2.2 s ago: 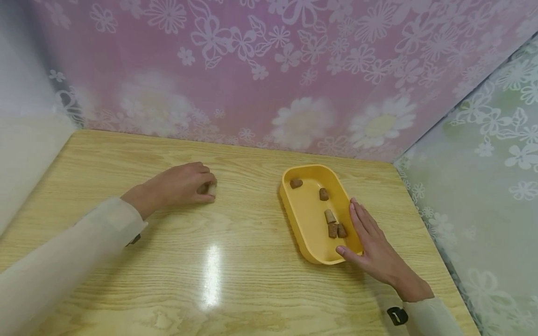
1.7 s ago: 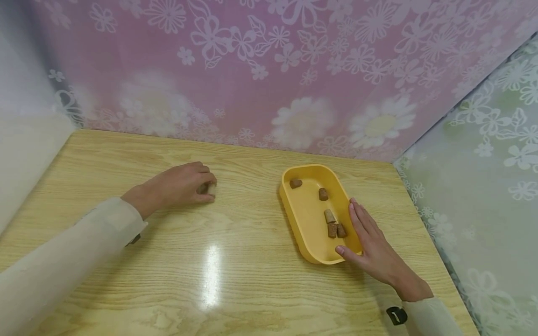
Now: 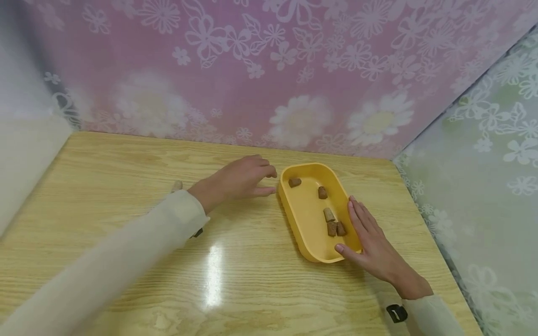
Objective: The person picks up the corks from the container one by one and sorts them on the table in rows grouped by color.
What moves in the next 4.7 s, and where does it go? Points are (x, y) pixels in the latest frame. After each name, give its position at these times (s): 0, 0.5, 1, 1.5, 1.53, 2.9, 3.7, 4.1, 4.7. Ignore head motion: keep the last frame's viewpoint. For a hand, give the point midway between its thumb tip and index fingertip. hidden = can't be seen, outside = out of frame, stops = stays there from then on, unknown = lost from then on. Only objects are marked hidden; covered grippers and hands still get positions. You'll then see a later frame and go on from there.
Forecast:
light tan cork: (329, 215) (329, 215) (329, 215) (329, 215) (329, 215) hidden (321, 201) (309, 193) (273, 178)
left hand: (280, 185) (300, 191) (317, 198) (327, 204) (328, 204) (331, 212) (325, 203) (313, 199) (279, 179)

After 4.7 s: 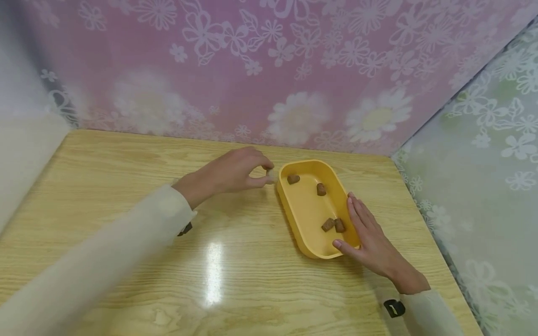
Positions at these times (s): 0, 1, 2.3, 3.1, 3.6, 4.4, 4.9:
light tan cork: (272, 175) (226, 185) (223, 188) (222, 187) (223, 187) hidden hidden
left hand: (277, 176) (234, 184) (230, 188) (231, 189) (232, 190) (243, 178) (263, 176)

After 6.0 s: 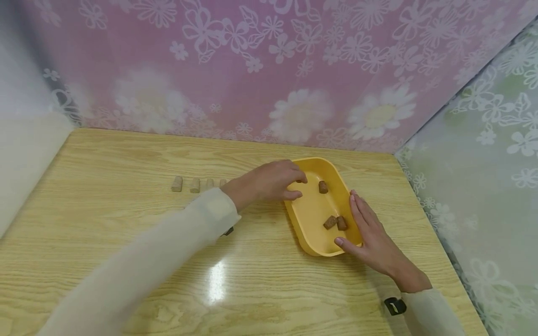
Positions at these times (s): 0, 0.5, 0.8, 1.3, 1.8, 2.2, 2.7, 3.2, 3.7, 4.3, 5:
dark brown cork: (330, 222) (330, 222) (330, 222) (330, 222) (333, 223) (330, 221) (327, 221) (324, 212) (313, 200) (284, 191) (230, 192)
left hand: (308, 190) (320, 201) (328, 209) (336, 221) (337, 220) (333, 221) (331, 217) (329, 213) (317, 204) (290, 192) (237, 192)

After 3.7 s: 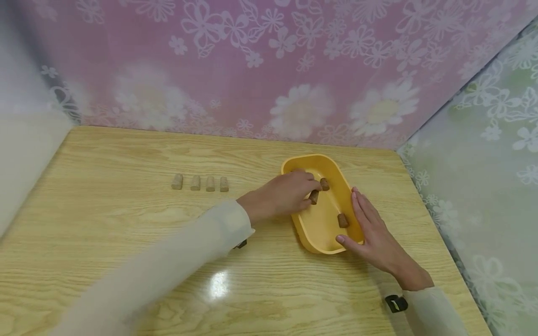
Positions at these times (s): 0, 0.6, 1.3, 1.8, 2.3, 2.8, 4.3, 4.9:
dark brown cork: (314, 197) (285, 187) (230, 188) (202, 190) (177, 195) (172, 205) stops
left hand: (318, 201) (291, 188) (237, 189) (209, 192) (186, 196) (181, 205) stops

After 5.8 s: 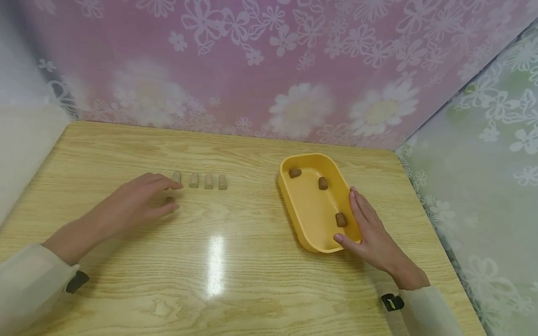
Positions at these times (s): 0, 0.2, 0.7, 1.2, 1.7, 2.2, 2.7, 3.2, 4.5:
dark brown cork: (340, 219) (340, 219) (340, 219) (340, 219) (340, 219) (340, 219) (340, 219) (340, 219) (325, 206)
left hand: (188, 197) (201, 193) (249, 186) (294, 193) (319, 195) (336, 204) (337, 209) (340, 212) (329, 209)

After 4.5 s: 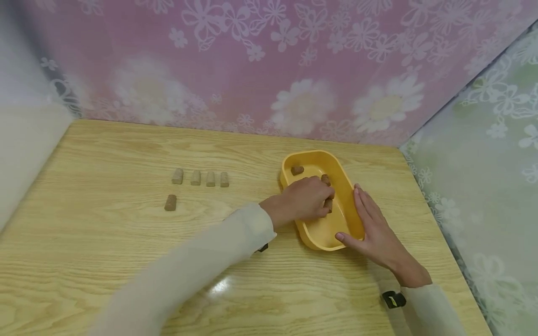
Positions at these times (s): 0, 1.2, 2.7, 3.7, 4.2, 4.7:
dark brown cork: (328, 204) (255, 189) (194, 197) (191, 201) stops
left hand: (332, 207) (262, 192) (202, 196) (197, 203) stops

